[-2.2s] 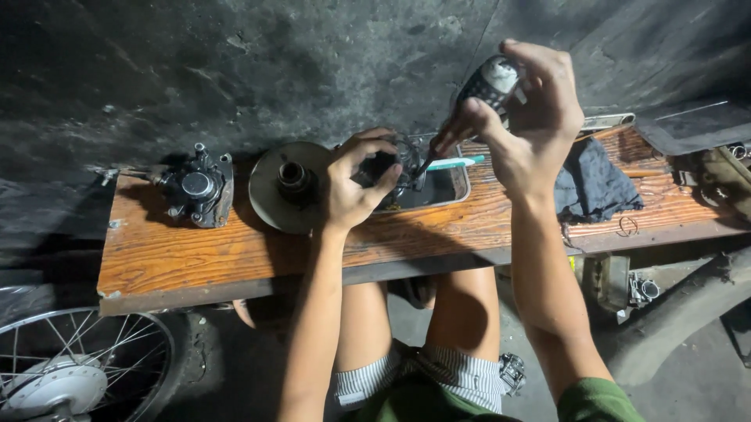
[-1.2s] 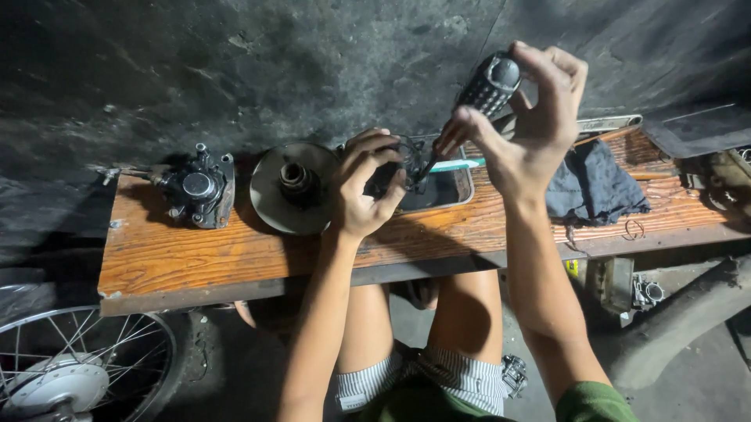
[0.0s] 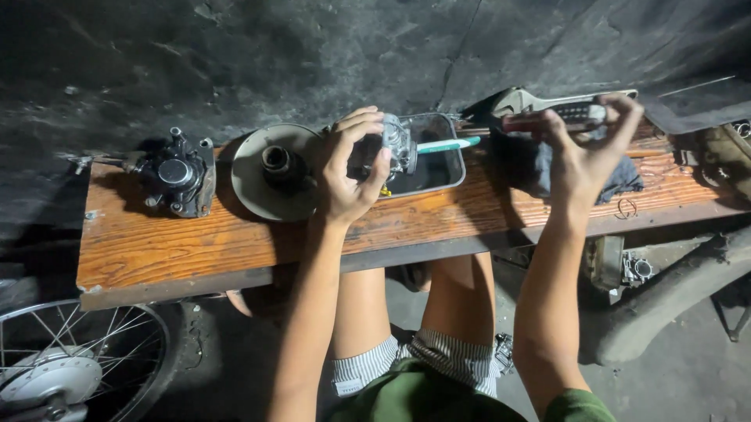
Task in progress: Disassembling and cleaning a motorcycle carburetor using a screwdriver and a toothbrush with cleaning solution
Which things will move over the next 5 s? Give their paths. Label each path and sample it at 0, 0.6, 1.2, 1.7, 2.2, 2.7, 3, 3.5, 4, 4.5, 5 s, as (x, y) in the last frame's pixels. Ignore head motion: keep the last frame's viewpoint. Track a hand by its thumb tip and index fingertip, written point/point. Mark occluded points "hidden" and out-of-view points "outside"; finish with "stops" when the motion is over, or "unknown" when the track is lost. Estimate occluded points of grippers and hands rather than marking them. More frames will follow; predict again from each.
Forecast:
red and black handled screwdriver: (537, 121) (507, 134) (487, 131) stops
left hand: (388, 150)/(384, 131) (384, 145)/(383, 129) (382, 145)/(380, 132) (382, 146)/(381, 133) (383, 146)/(381, 133) (384, 145)/(381, 132) (384, 142)/(381, 127) (346, 143)/(362, 104) (343, 163)/(341, 113) (383, 184)/(355, 105) (390, 178)/(355, 103)
right hand: (548, 111)/(602, 96) (514, 138)/(539, 119) (400, 169)/(410, 161) (404, 169)/(412, 164) (404, 169)/(418, 165) (406, 166)/(413, 161) (425, 150)/(426, 144) (336, 225)/(334, 211) (390, 198)/(391, 189) (404, 170)/(380, 92) (392, 163)/(385, 95)

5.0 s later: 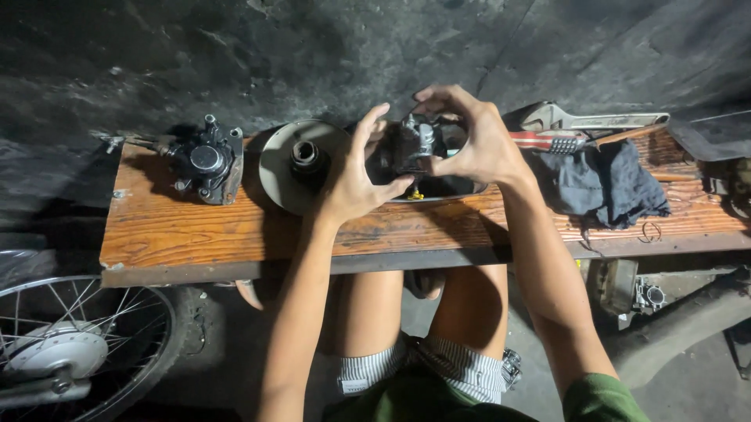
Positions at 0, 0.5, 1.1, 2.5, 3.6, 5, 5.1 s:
carburetor body with yellow floats: (406, 158) (414, 156) (420, 152) (416, 151) (429, 150) (414, 156) (416, 156)
metal carburetor float bowl: (419, 141) (437, 124) (528, 161) (506, 183) stops
green and white toothbrush: (491, 158) (491, 158) (491, 158) (472, 152) (498, 135) (491, 120) (496, 121)
left hand: (415, 181)/(387, 104) (412, 183)/(386, 105) (415, 201)/(392, 111) (412, 203)/(391, 111) (408, 201)/(435, 123) (418, 173)/(421, 148) (411, 169)/(415, 156)
right hand: (419, 166)/(419, 98) (447, 150)/(453, 74) (529, 183)/(556, 119) (474, 160)/(468, 143) (499, 138)/(485, 123) (514, 129)/(503, 108) (521, 130)/(517, 103)

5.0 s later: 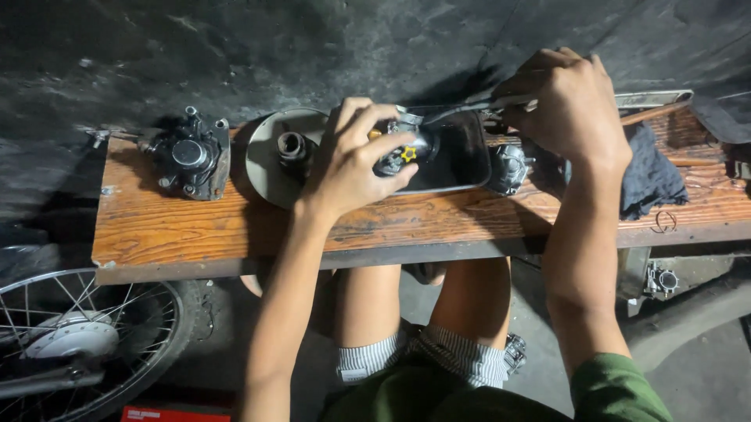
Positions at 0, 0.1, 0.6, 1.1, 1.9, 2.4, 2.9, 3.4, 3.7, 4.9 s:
green and white toothbrush: (475, 107) (481, 109) (488, 105) (489, 114) (476, 116) (482, 105) (464, 120) (460, 130) (455, 134) (450, 140)
left hand: (410, 163)/(412, 136) (402, 158)/(405, 145) (401, 144)/(417, 134) (395, 133)/(410, 132) (402, 146)/(397, 131) (402, 152)/(403, 130) (404, 136)/(406, 123) (405, 135)/(405, 118) (406, 139)/(406, 122) (407, 141)/(409, 127)
right hand: (515, 113)/(502, 90) (522, 113)/(518, 84) (528, 118)/(520, 83) (519, 123)/(510, 99) (508, 120)/(507, 101) (520, 108)/(516, 90) (496, 124)/(499, 111) (474, 133)/(486, 105) (471, 135)/(490, 112) (464, 133)/(474, 114)

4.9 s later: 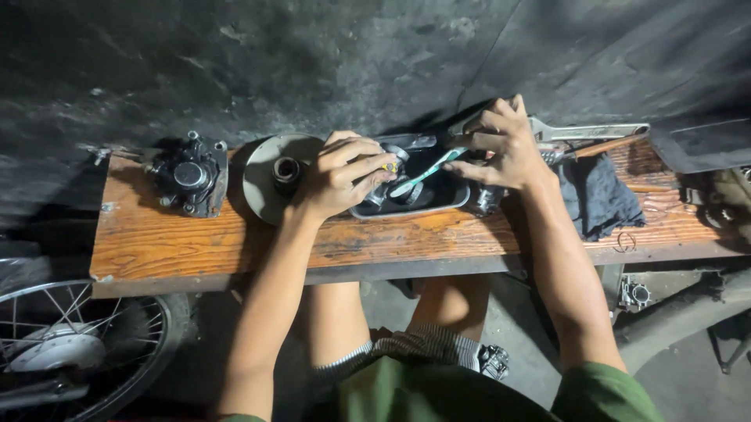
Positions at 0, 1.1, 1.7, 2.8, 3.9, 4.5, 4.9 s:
green and white toothbrush: (434, 169) (431, 162) (435, 179) (432, 171) (440, 153) (441, 159) (445, 165)
right hand: (447, 163)/(456, 147) (444, 158)/(452, 140) (443, 169)/(467, 157) (450, 158)/(463, 148) (453, 156)/(466, 134) (456, 161)/(470, 143) (460, 166)/(477, 147)

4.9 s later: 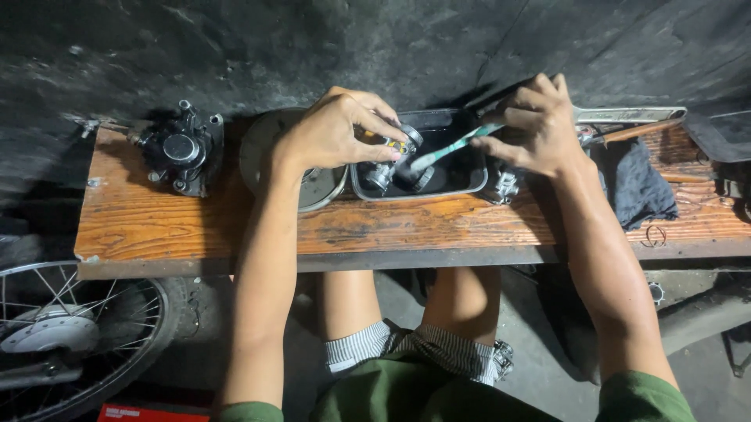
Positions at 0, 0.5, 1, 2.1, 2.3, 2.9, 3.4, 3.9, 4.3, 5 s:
green and white toothbrush: (456, 145) (469, 147) (467, 154) (478, 152) (478, 140) (474, 137) (479, 130) (475, 131) (453, 152) (440, 161)
left hand: (393, 158)/(405, 133) (398, 166)/(407, 140) (408, 146)/(412, 130) (402, 128)/(410, 117) (400, 127)/(409, 117) (400, 132)/(408, 119) (397, 129)/(405, 122) (403, 132)/(402, 121) (405, 142)/(410, 130) (411, 143)/(411, 130)
right hand: (473, 148)/(492, 126) (480, 137)/(504, 129) (480, 144)/(490, 130) (494, 148)/(508, 126) (497, 139)/(515, 121) (491, 134)/(511, 116) (496, 128)/(520, 115) (491, 135)/(521, 122) (469, 147)/(495, 130) (454, 154)/(473, 139)

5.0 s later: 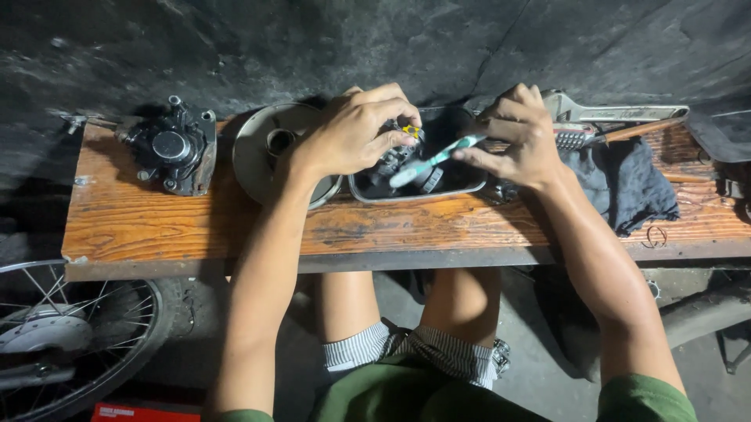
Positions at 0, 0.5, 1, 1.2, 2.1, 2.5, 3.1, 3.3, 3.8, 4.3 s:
green and white toothbrush: (439, 158) (437, 153) (445, 138) (449, 146) (441, 152) (450, 146) (448, 145) (462, 135) (473, 132) (465, 138)
left hand: (411, 139)/(410, 126) (408, 137)/(408, 123) (401, 139)/(403, 123) (398, 142)/(401, 123) (400, 129)/(391, 113) stops
right hand: (454, 151)/(473, 136) (453, 147)/(467, 132) (462, 141)/(476, 124) (465, 146)/(498, 136) (458, 150)/(482, 134) (468, 146)/(497, 134) (467, 144)/(493, 131) (479, 135)/(500, 119) (490, 132)/(508, 110) (484, 135)/(499, 114)

